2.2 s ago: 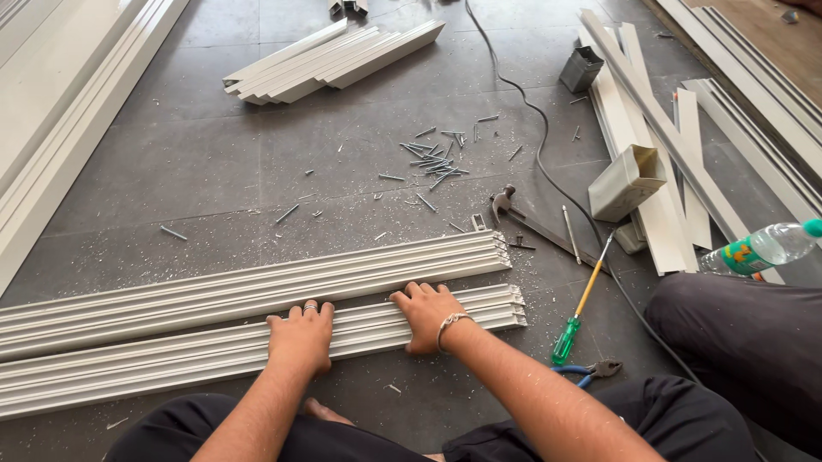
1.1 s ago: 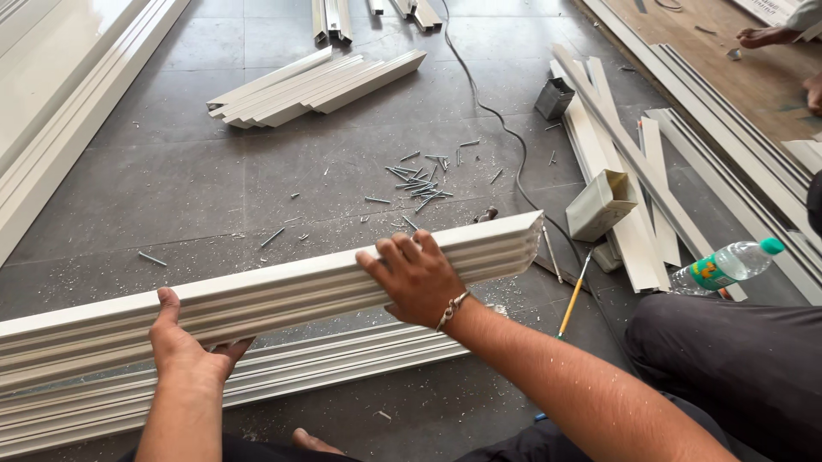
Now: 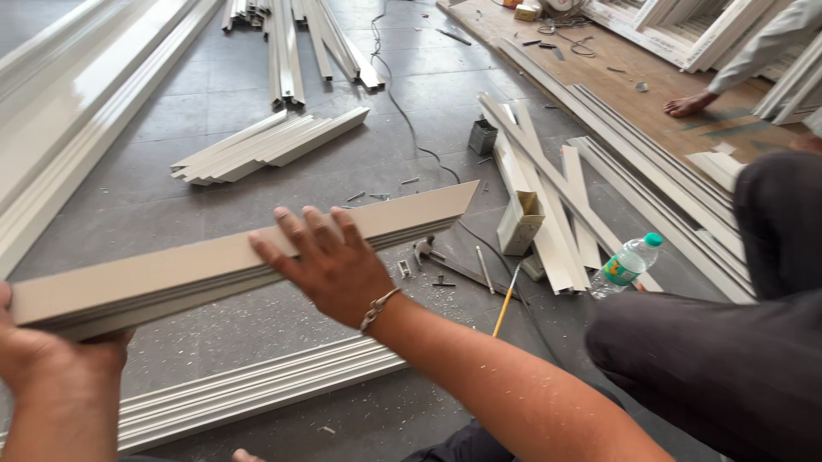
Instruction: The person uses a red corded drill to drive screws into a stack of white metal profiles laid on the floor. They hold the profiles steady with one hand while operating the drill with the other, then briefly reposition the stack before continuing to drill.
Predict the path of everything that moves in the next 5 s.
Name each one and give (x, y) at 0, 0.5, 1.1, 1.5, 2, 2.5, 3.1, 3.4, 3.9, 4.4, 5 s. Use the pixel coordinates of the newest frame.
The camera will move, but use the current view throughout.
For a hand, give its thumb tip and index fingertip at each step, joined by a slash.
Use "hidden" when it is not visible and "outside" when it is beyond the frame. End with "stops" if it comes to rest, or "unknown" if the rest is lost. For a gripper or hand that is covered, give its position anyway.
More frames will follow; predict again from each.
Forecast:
bundle of white metal profiles: (180, 276) (57, 175) (236, 304) (236, 362) (234, 376) (253, 367) (224, 380) (227, 365) hidden hidden (229, 357)
left hand: outside/(42, 267) (85, 106)/(17, 80) (256, 311)/(258, 260) (231, 391)/(251, 332) (227, 397)/(254, 343) (261, 391)/(263, 335) (272, 372)/(265, 340) (288, 350)/(261, 327) (286, 325)/(261, 290) unknown
right hand: (291, 265)/(258, 235) (384, 246)/(399, 188) (414, 274)/(399, 218) (398, 344)/(377, 299) (392, 358)/(375, 314) (344, 439)/(323, 345) (347, 424)/(328, 340) (347, 415)/(330, 338) (332, 336)/(338, 275) (379, 279)/(416, 247) (378, 318)/(431, 292)

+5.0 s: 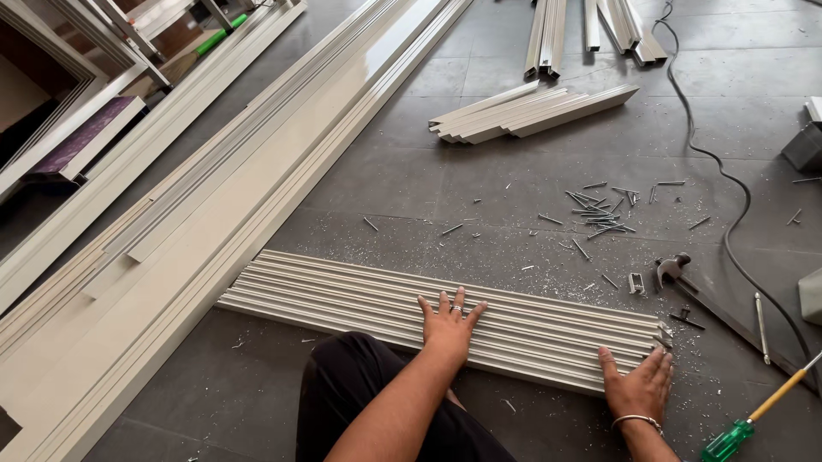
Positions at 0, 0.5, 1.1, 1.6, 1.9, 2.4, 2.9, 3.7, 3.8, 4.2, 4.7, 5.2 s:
bundle of white metal profiles: (450, 305) (432, 304) (488, 318) stops
bundle of white metal profiles: (437, 343) (419, 341) (473, 356) stops
red corded drill: hidden hidden outside outside outside outside outside outside outside outside (803, 443) (810, 440)
left hand: (463, 350)/(497, 284) (521, 372)/(507, 291) (479, 309)/(510, 308) (543, 338)/(519, 297) (532, 343)/(510, 300) (527, 341)/(507, 299) (536, 337)/(514, 297) (580, 353)/(555, 303) (582, 354)/(557, 304) (586, 375)/(562, 329) (592, 385)/(569, 334) (592, 384)/(569, 333)
right hand: (595, 330)/(673, 329) (698, 305)/(702, 323) (526, 350)/(529, 333) (677, 372)/(676, 367) (660, 372)/(663, 375) (710, 367)/(697, 370) (793, 342)/(811, 312) outside outside outside outside/(820, 441) outside/(816, 434)

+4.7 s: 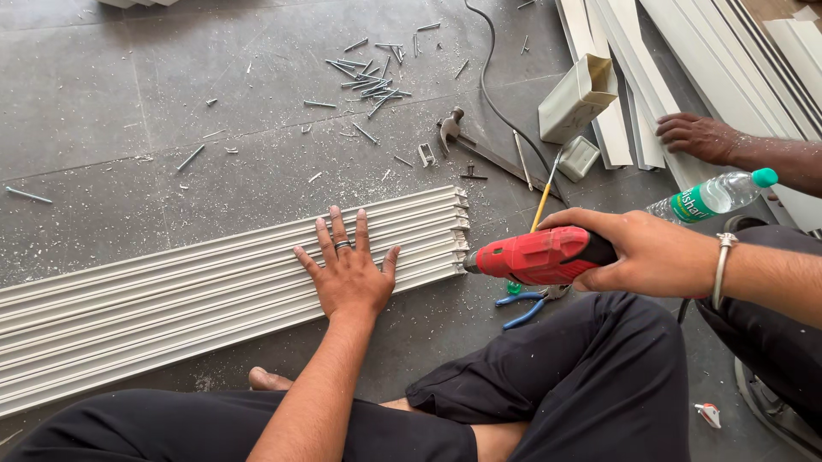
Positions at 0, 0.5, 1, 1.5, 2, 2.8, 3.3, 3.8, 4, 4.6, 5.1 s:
red corded drill: (546, 257) (552, 255) (524, 259) (513, 254) (511, 254) (511, 258) (509, 257) (516, 258) (520, 259) (510, 256) (533, 236)
left hand: (391, 250)/(358, 212) (391, 249)/(358, 211) (399, 246)/(363, 213) (410, 247)/(373, 213) (409, 254)/(372, 220) (407, 256)/(371, 222) (407, 256)/(370, 222) (406, 257)/(371, 223) (405, 258)/(370, 225) (403, 251)/(364, 219) (389, 253)/(351, 220)
right hand: (577, 289)/(541, 224) (561, 284)/(539, 220) (542, 295)/(515, 231) (568, 290)/(525, 227) (575, 296)/(516, 241) (582, 293)/(512, 249) (576, 285)/(504, 251) (596, 280)/(513, 265) (601, 275)/(513, 272) (581, 267)/(495, 267) (563, 278)/(512, 225)

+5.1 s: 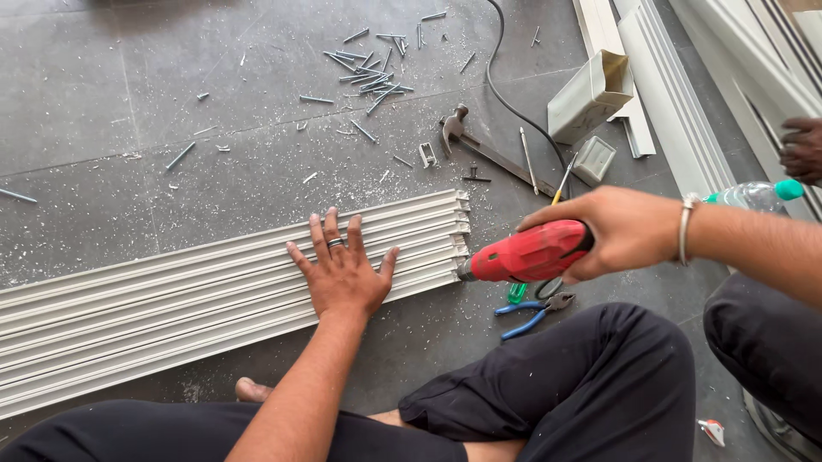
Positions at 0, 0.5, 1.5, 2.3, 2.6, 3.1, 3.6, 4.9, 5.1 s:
red corded drill: (539, 252) (551, 251) (535, 252) (535, 228) (538, 226) (515, 229) (526, 236) (503, 237) (492, 239)
left hand: (389, 249)/(351, 215) (365, 256)/(326, 222) (354, 259)/(316, 225) (378, 239)/(342, 206) (385, 239)/(349, 204) (392, 240)/(356, 205) (402, 244)/(365, 209) (399, 241)/(366, 205) (395, 239)/(360, 205)
right hand: (569, 284)/(517, 226) (569, 271)/(531, 242) (548, 240)/(525, 242) (536, 262)/(515, 206) (541, 260)/(520, 207) (527, 262)/(513, 210) (532, 272)/(518, 216) (538, 259)/(493, 226) (531, 255)/(481, 227)

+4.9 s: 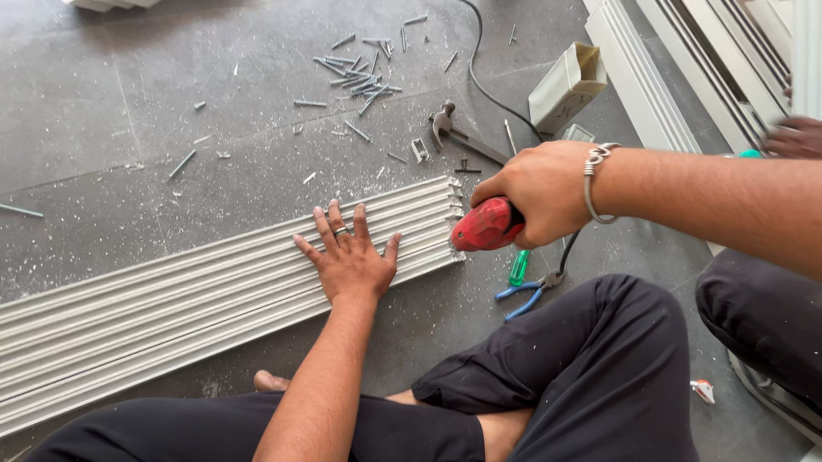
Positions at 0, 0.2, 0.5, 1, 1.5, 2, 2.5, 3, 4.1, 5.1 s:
red corded drill: (492, 223) (482, 226) (473, 224) (517, 215) (516, 238) (533, 234) (530, 204) (525, 196) (518, 196) (504, 189)
left hand: (392, 239)/(357, 207) (388, 238)/(351, 207) (383, 239)/(346, 206) (363, 246)/(327, 213) (348, 259)/(311, 225) (349, 256)/(313, 222) (368, 238)/(330, 206) (388, 233)/(353, 201) (393, 235)/(357, 202) (401, 233)/(366, 201)
right hand: (526, 241)/(482, 214) (519, 237)/(470, 216) (509, 240)/(465, 216) (538, 237)/(496, 198) (539, 231)/(501, 229) (556, 236)/(521, 224) (539, 229)/(514, 183) (531, 221)/(510, 177) (527, 224)/(511, 183) (511, 216)/(502, 181)

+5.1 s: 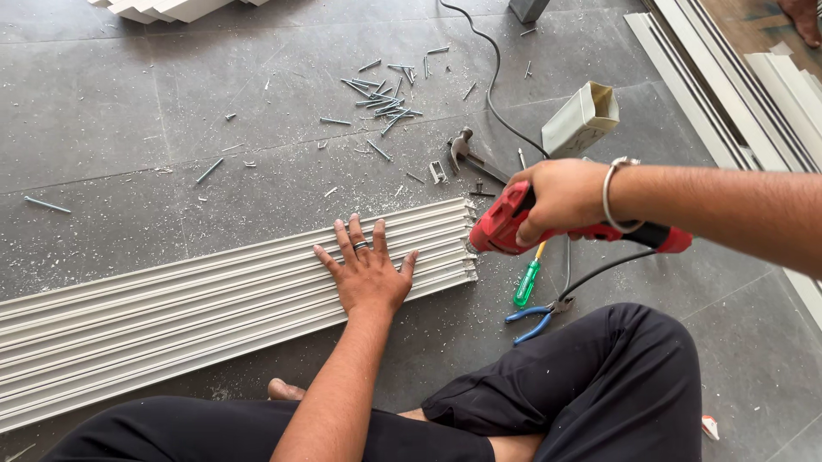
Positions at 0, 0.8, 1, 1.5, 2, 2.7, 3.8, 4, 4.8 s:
red corded drill: (516, 217) (525, 225) (523, 228) (519, 239) (516, 239) (505, 236) (518, 267) (528, 262) (533, 223)
right hand: (524, 244)/(514, 210) (534, 250)/(517, 211) (544, 256)/(517, 210) (546, 266)/(507, 222) (545, 264)/(502, 227) (536, 260)/(492, 219) (541, 257)/(514, 263) (553, 260)/(520, 253) (535, 243)/(522, 203)

